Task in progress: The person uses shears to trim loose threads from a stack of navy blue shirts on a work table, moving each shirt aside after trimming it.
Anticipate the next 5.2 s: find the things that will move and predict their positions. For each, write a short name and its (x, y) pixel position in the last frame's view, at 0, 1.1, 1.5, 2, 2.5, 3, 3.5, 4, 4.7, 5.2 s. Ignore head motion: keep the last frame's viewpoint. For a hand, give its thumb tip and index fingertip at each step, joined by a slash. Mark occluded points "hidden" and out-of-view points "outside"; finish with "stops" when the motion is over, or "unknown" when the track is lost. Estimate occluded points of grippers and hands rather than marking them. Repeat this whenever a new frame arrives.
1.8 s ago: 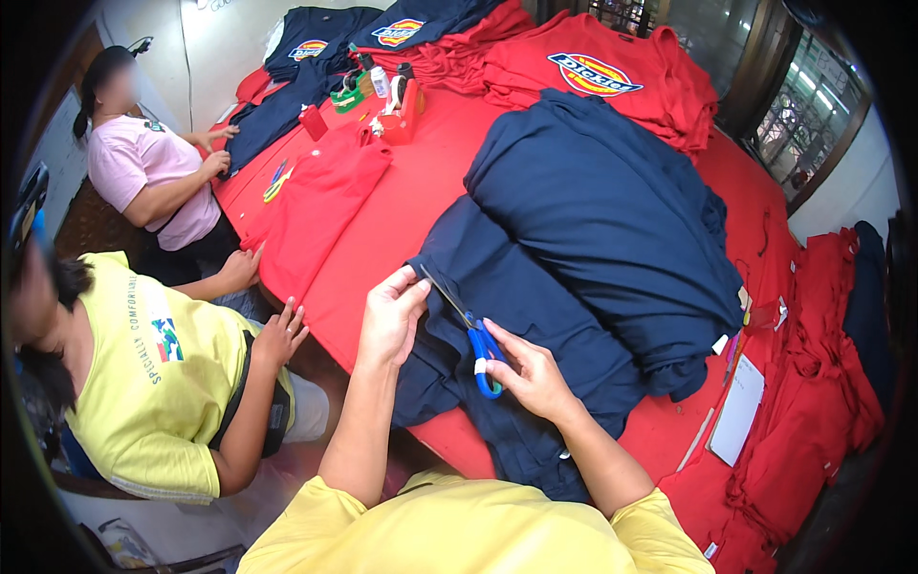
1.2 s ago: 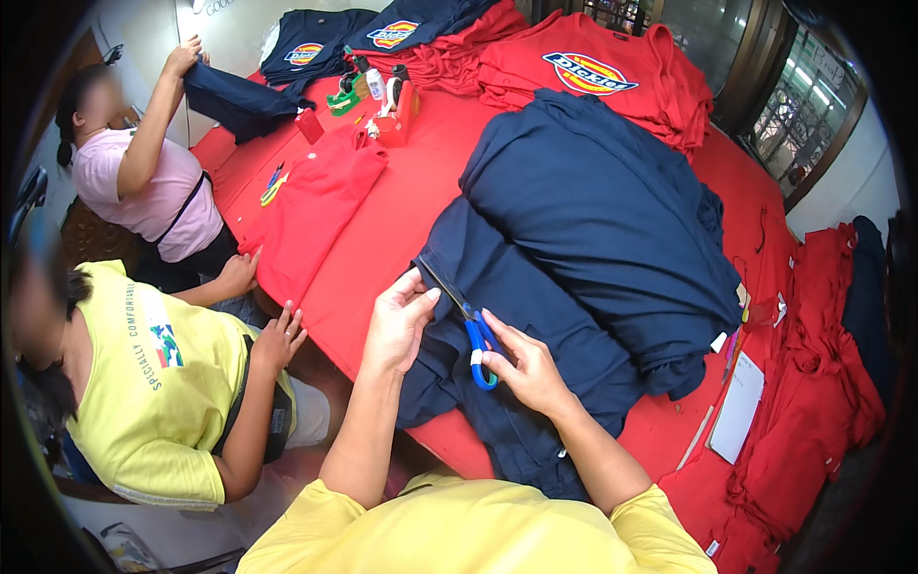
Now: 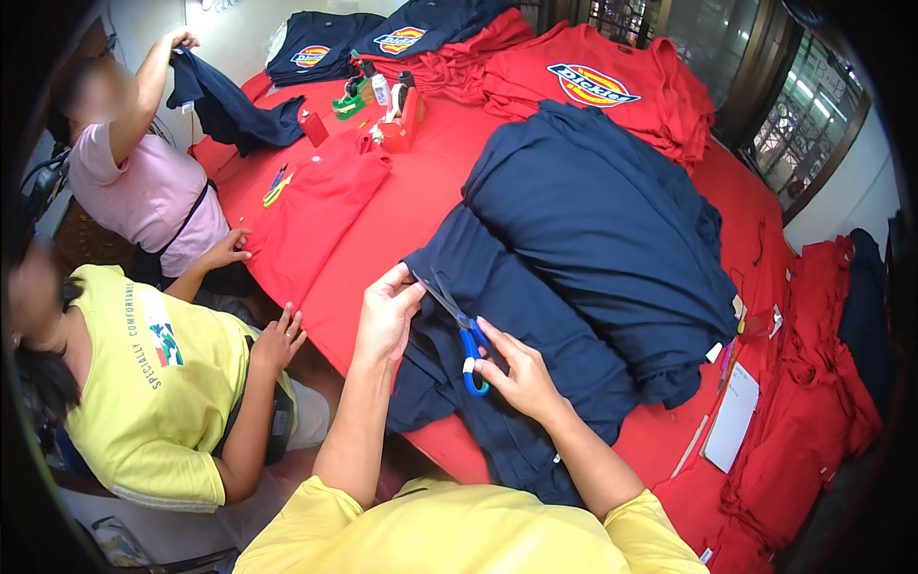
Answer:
blue-handled scissors: (466, 329) (469, 314) (470, 312) (477, 313) (492, 300) (471, 310) (486, 314) (657, 447) (702, 399) (736, 245)
navy blue shirt: (528, 319) (536, 315) (536, 317) (538, 315) (539, 305) (536, 312) (540, 312) (540, 331) (601, 228) (601, 228)
left hand: (423, 284)/(428, 265) (439, 291)/(441, 269) (444, 298)/(447, 277) (443, 304)/(445, 284) (424, 272)/(429, 260) (436, 288)/(439, 278) (438, 282)/(438, 283) (536, 190)/(545, 174) (635, 278)/(616, 237) (609, 426)/(633, 384)
right hand: (477, 364)/(481, 321) (479, 354)/(486, 307) (482, 351)/(488, 304) (495, 344)/(492, 307) (497, 345)/(508, 302) (483, 348)/(487, 303) (501, 347)/(499, 312) (658, 476)/(658, 438) (678, 416)/(710, 378) (715, 262)/(731, 237)

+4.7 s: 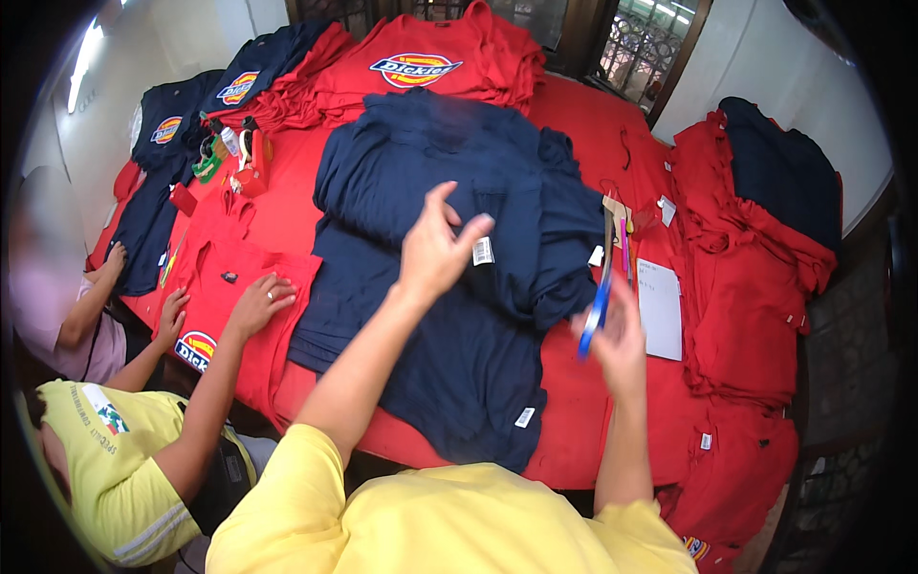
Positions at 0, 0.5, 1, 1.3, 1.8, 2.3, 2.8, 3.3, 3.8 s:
blue-handled scissors: (600, 297) (594, 155) (679, 404) (610, 395) (575, 390) stops
black cord: hidden hidden hidden (640, 387) (646, 406) stops
left hand: (483, 216)/(454, 188) (522, 360)/(522, 311) (427, 403)/(406, 396) (434, 390)/(415, 399) (428, 395)/(412, 399) (430, 399)/(415, 401) unknown
right hand: (584, 323)/(602, 276) (578, 178)/(587, 151) (693, 420)/(677, 390) (617, 411)/(617, 392) (660, 355)/(680, 329) (693, 351)/(701, 334) unknown

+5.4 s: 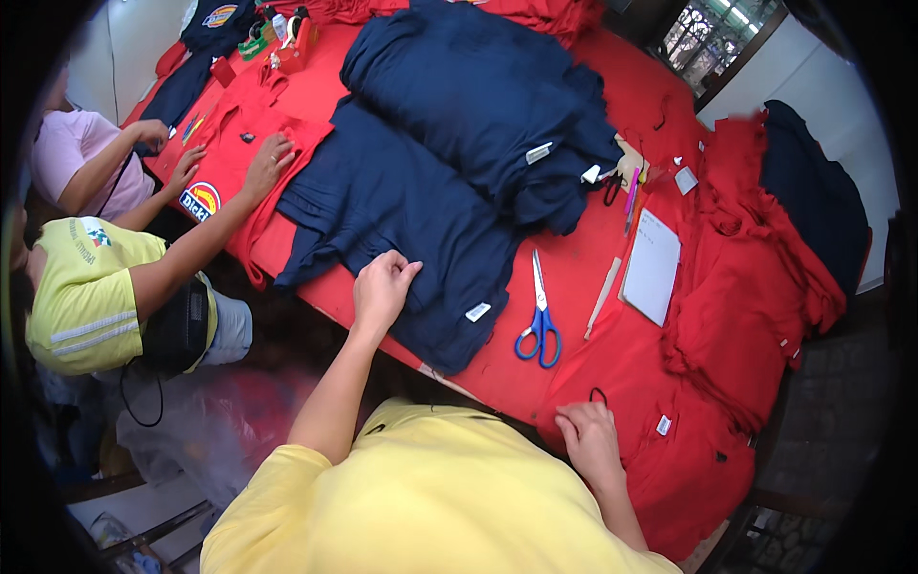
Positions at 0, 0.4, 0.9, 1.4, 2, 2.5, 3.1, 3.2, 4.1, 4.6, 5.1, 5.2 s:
blue-handled scissors: (541, 313) (541, 313) (503, 332) (468, 332) (464, 325) (464, 319) (462, 319) (461, 316) (452, 308) (441, 290) (429, 277) (430, 272)
navy blue shirt: (409, 230) (415, 208) (415, 229) (417, 219) (415, 210) (412, 207) (410, 211) (411, 212) (409, 213) (402, 210) stops
left hand: (417, 265)/(397, 265) (353, 177)/(378, 188) (417, 295)/(423, 287) (417, 280)/(420, 262) (415, 275)/(417, 253) (421, 276)/(422, 255) (425, 286)/(427, 259) (428, 289)/(429, 258) (416, 276)/(415, 243) (408, 268)/(408, 236) (397, 255)/(398, 227) (400, 257)/(400, 228)
right hand: (560, 423)/(566, 400) (543, 346)/(559, 312) (509, 369)/(505, 328) (482, 375)/(490, 330) (475, 370)/(487, 323) (476, 361)/(479, 316) (474, 360)/(476, 317) (474, 358)/(476, 313) (465, 347)/(464, 304) (456, 330)/(454, 287) (446, 318)/(445, 275) (446, 310)/(446, 270)

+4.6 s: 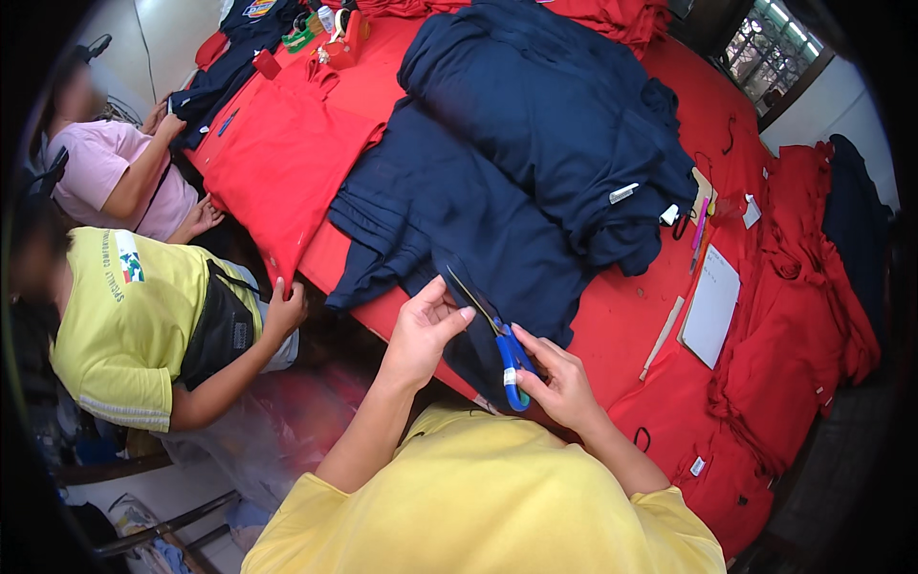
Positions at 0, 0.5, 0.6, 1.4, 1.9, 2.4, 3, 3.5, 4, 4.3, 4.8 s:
blue-handled scissors: (503, 334) (492, 320) (494, 315) (506, 291) (509, 277) (532, 283) (458, 195) (435, 190) (443, 189) (516, 288) (709, 175)
navy blue shirt: (462, 232) (463, 228) (463, 227) (458, 219) (447, 226) (444, 231) (439, 231) (433, 220) (432, 221) (438, 228) (552, 129)
left hand: (471, 311)/(471, 273) (460, 296)/(460, 263) (462, 298)/(462, 264) (457, 282)/(459, 252) (427, 217)/(442, 212) (351, 169)/(371, 164) (391, 176)/(389, 172) (379, 174)/(380, 166) (384, 171)/(375, 170) (333, 186)/(319, 175) (487, 62)/(476, 37)
right hand: (515, 374)/(516, 329) (507, 362)/(508, 316) (506, 354)/(509, 310) (506, 335)/(516, 286) (518, 321)/(519, 272) (547, 326)/(542, 281) (478, 232)/(472, 187) (459, 217)/(446, 179) (474, 216)/(461, 182) (526, 336)/(525, 274) (685, 197)/(703, 167)

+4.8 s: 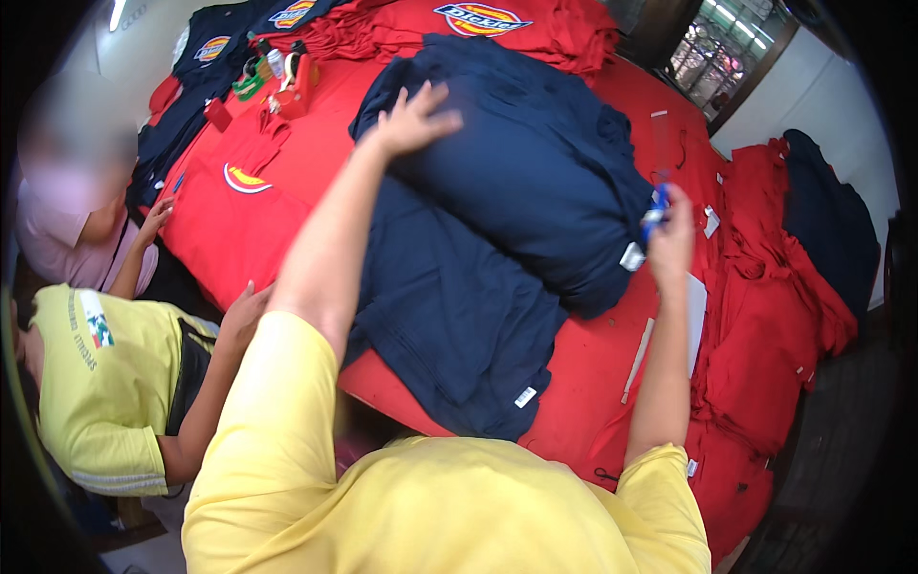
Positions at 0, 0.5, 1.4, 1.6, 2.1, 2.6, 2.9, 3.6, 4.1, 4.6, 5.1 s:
blue-handled scissors: (660, 194) (586, 288) (515, 353) (488, 357) (517, 363) (503, 368) (475, 381) stops
navy blue shirt: (452, 316) (452, 316) (452, 316) (409, 315) (410, 312) (430, 300) (435, 302) (435, 312) (426, 306) (423, 307) (419, 303)
left hand: (435, 108)/(422, 82) (340, 245)/(324, 240) (420, 349)/(395, 360) (402, 350)/(381, 364) (407, 356)/(395, 374) (414, 306)/(429, 302) (421, 322)/(434, 309) (444, 347)/(450, 325) (447, 365)/(447, 324) (447, 378)/(439, 324) (440, 364)/(437, 322)
right hand: (639, 219)/(654, 187) (568, 320)/(582, 274) (507, 390)/(511, 351) (498, 392)/(497, 358) (525, 399)/(522, 360) (504, 408)/(507, 367) (485, 425)/(496, 381) (490, 426)/(491, 385) (492, 418)/(490, 379) (488, 425)/(489, 380) (491, 426)/(488, 385)

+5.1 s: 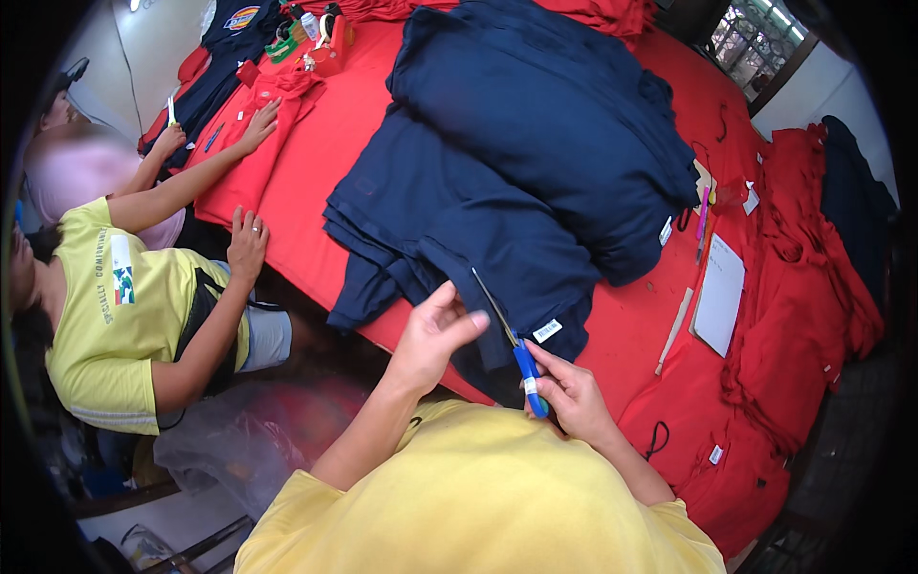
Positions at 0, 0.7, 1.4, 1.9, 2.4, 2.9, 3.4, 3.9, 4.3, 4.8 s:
blue-handled scissors: (516, 344) (504, 336) (491, 311) (484, 299) (467, 285) (458, 269) (445, 252) (468, 208) (461, 224) (486, 347)
navy blue shirt: (470, 237) (466, 231) (460, 226) (462, 220) (456, 220) (458, 220) (455, 212) (435, 218) (445, 238) (461, 246)
left hand: (481, 318)/(481, 274) (467, 305)/(466, 265) (460, 299)/(457, 258) (448, 279)/(446, 242) (440, 270)/(436, 234) (423, 253)/(423, 223) (411, 237)/(412, 211) (437, 253)/(434, 235) (367, 200)/(386, 192) (340, 180)/(326, 175)
right hand: (527, 390)/(528, 346) (519, 375)/(518, 330) (508, 349)/(503, 307) (501, 339)/(499, 297) (488, 325)/(485, 281) (483, 303)/(474, 264) (465, 288)/(462, 248) (471, 257)/(476, 209) (476, 266)/(472, 224) (519, 372)/(500, 326)

